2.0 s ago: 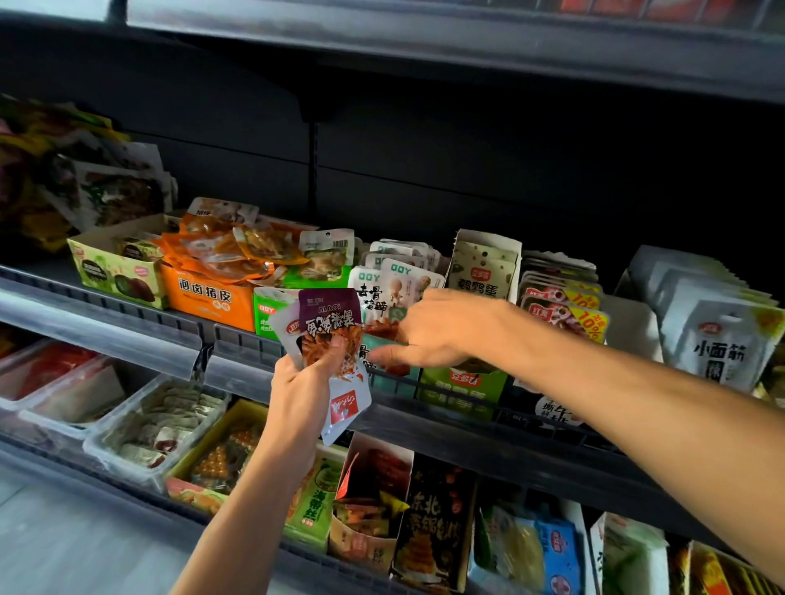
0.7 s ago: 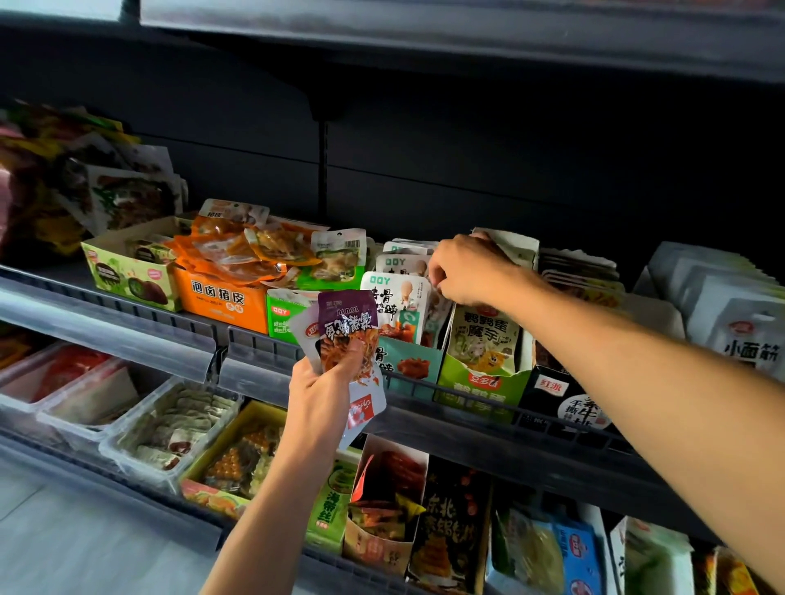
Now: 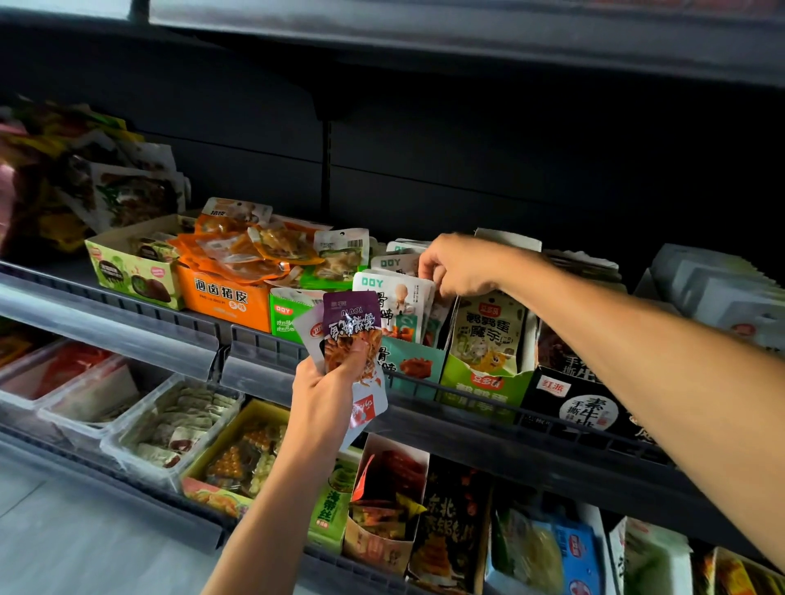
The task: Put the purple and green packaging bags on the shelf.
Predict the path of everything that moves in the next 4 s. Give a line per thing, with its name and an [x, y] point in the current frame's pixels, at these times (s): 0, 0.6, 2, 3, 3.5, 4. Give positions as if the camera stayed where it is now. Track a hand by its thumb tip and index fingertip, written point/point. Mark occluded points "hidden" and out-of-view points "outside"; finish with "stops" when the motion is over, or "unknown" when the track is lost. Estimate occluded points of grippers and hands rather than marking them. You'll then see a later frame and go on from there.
purple and white squid snack packet: [355, 352] [354, 352] [355, 351] [505, 393] outside outside
white and black kelp snack packet: [310, 334] [311, 332] [312, 334] [454, 434] [602, 426] outside
left hand: [363, 339]/[372, 347] [365, 339]/[373, 352] [366, 339]/[373, 349] [480, 401]/[481, 369] [624, 418]/[618, 382] outside
right hand: [440, 294]/[425, 291] [442, 242]/[450, 260] [442, 320]/[451, 316] [502, 369]/[498, 348] outside outside

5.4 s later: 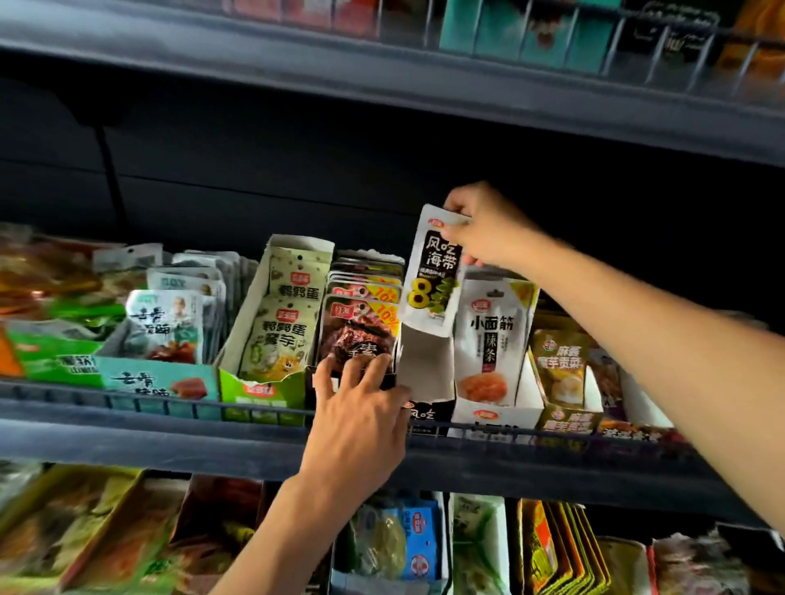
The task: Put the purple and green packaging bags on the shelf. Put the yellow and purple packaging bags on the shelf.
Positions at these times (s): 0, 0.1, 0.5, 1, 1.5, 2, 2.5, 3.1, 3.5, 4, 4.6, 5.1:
white and black kelp snack packet: [434, 270] [451, 269] [429, 269] [427, 288] [423, 316] [423, 322] stops
left hand: [402, 420]/[403, 414] [403, 419]/[402, 412] [398, 430]/[401, 413] [397, 427]/[400, 412] [389, 434]/[402, 404] [359, 522]/[385, 450] outside outside outside outside outside outside
right hand: [443, 229]/[440, 221] [449, 219]/[444, 213] [442, 235]/[438, 213] [446, 271]/[432, 245] [435, 288]/[435, 267] [427, 555]/[423, 519] outside outside outside outside outside outside

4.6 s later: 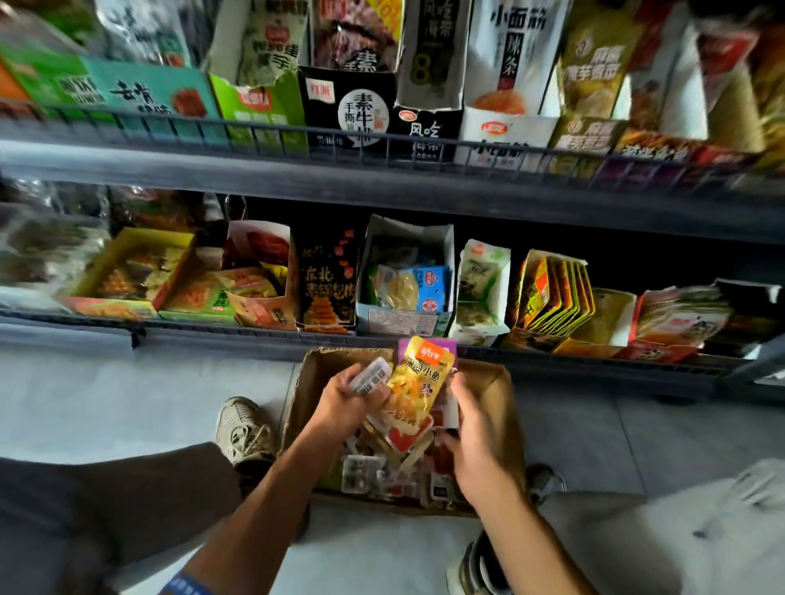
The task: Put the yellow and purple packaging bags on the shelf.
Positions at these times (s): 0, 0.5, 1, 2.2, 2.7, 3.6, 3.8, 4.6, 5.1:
gold fish snack packet with orange label: [417, 383] [460, 371] [447, 375] [503, 320] [443, 335] outside outside outside outside
purple and white squid snack packet: [411, 347] [427, 352] [418, 365] [464, 304] [402, 336] [704, 144] [715, 127] outside [735, 39]
gold fish snack packet with orange label: hidden hidden [368, 372] [403, 355] [475, 280] [720, 23] [740, 4] [674, 83] [670, 49]
yellow konjac snack packet: hidden hidden hidden hidden hidden [723, 32] [730, 19] [625, 52] [640, 19]
white and red fish snack packet: [383, 399] [410, 412] [352, 344] [413, 429] [469, 345] [617, 125] [627, 111] [586, 173] [577, 154]
left hand: [391, 389]/[380, 378] [406, 385]/[398, 381] [334, 345]/[332, 341] [421, 393]/[428, 377] [404, 310]/[419, 321] [692, 153]/[666, 148] [713, 131]/[660, 133] [628, 139]/[609, 147] [617, 113]/[601, 116]
right hand: [440, 374]/[437, 383] [425, 392]/[436, 389] [421, 402]/[418, 385] [471, 340]/[467, 332] [426, 345]/[441, 330] outside outside outside [739, 68]/[757, 47]

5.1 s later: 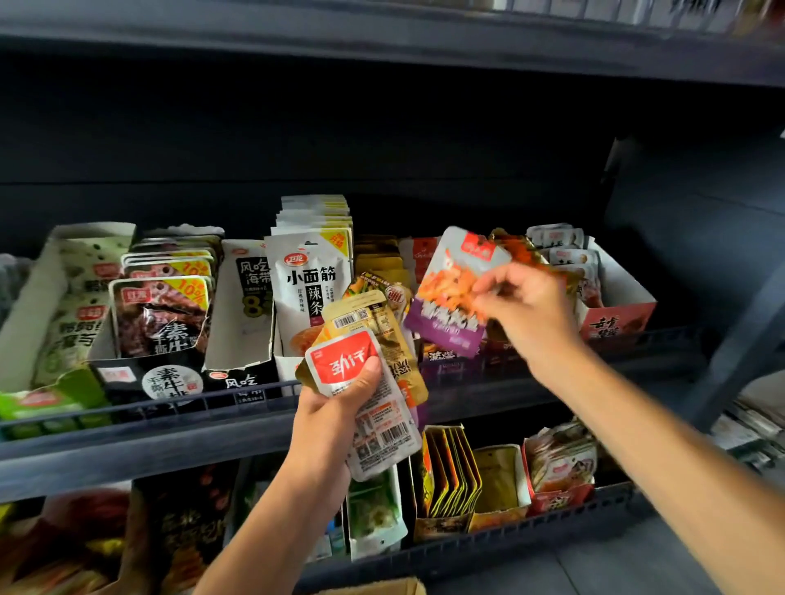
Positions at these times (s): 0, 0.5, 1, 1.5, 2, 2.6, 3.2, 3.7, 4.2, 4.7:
purple and white squid snack packet: [455, 292] [435, 296] stops
gold fish snack packet with orange label: [380, 343] [367, 341] [401, 362] [443, 342] [420, 355] [548, 291] [552, 300] stops
yellow konjac snack packet: [378, 294] [366, 289] [389, 302] [379, 341] [361, 317] [405, 327] [442, 345] [429, 383] [399, 282] [389, 309]
white and red fish snack packet: [363, 402] [343, 401] [371, 421] [363, 434] [355, 420] [383, 423] [397, 431] [351, 411] [309, 414] [309, 415]
purple and white squid snack packet: hidden hidden hidden [412, 429] [419, 414] [427, 398] [449, 418] [396, 393] [348, 370] [343, 380]
left hand: [381, 369]/[380, 359] [360, 373]/[365, 365] [394, 394]/[402, 387] [387, 404]/[379, 385] [373, 379]/[376, 368] [402, 390]/[392, 372] [424, 407]/[417, 387] [376, 382]/[367, 367] [330, 387]/[328, 372] [332, 390]/[324, 370]
right hand: [474, 301]/[474, 293] [460, 298]/[446, 314] [394, 358]/[412, 310] [470, 312]/[465, 306] [456, 378]/[436, 384] [574, 286]/[573, 287] [475, 329]/[478, 313] [417, 371]/[407, 366] [397, 288]/[401, 278] [402, 290]/[418, 268]

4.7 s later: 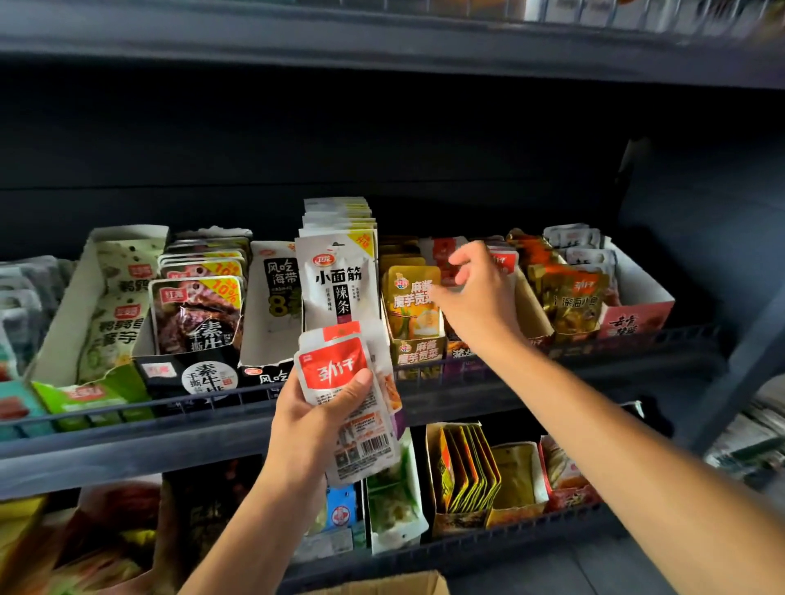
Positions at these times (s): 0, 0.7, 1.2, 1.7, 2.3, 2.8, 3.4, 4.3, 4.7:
white and red fish snack packet: [347, 407] [371, 366] [454, 347] [548, 244] [499, 279] hidden hidden hidden hidden
purple and white squid snack packet: [378, 374] [347, 368] [362, 377] [422, 318] [409, 318] [507, 295] [464, 305] [458, 293] [458, 298]
left hand: [370, 383]/[358, 365] [381, 378]/[384, 350] [339, 353]/[366, 354] [398, 295]/[424, 299] [384, 298]/[409, 300] [493, 350]/[493, 300] [442, 363]/[462, 327] [432, 370]/[461, 326] [427, 364]/[464, 312]
right hand: [428, 289]/[444, 267] [350, 421]/[366, 351] [434, 354]/[435, 342] [538, 226]/[542, 213] [502, 250]/[503, 224] [496, 273]/[503, 257] [460, 301]/[439, 256] [456, 270]/[450, 228] [447, 273]/[456, 222]

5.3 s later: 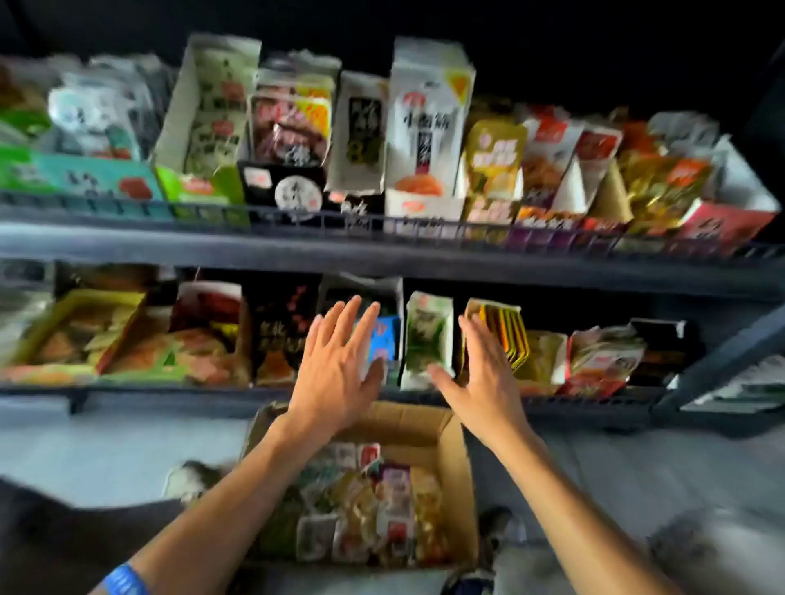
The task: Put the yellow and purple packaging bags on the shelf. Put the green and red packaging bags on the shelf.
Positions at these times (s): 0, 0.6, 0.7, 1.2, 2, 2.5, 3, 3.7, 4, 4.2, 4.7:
green quail egg snack packet: hidden hidden hidden hidden [383, 440] [391, 400] [418, 351] [482, 274] [429, 260] [381, 188] [213, 120]
white-teal and red snack packets: [341, 461] [341, 461] [336, 459] [370, 475] [362, 410] [354, 380] [360, 349] [394, 284] [357, 261] [300, 221] [149, 183]
left hand: [375, 379]/[366, 330] [306, 482]/[303, 472] [311, 467]/[306, 456] [353, 480]/[348, 465] [349, 447]/[342, 416] [348, 369]/[346, 346] [369, 332]/[378, 323] [443, 267]/[444, 250] [389, 236]/[391, 217] [294, 176]/[300, 163] [90, 130]/[118, 124]
right hand: [422, 384]/[451, 338] [366, 515]/[361, 510] [368, 519]/[365, 514] [377, 527]/[370, 519] [370, 434]/[378, 421] [363, 385]/[374, 355] [407, 332]/[409, 323] [490, 260]/[483, 240] [431, 222]/[429, 203] [386, 127]/[390, 125] [218, 94]/[216, 87]

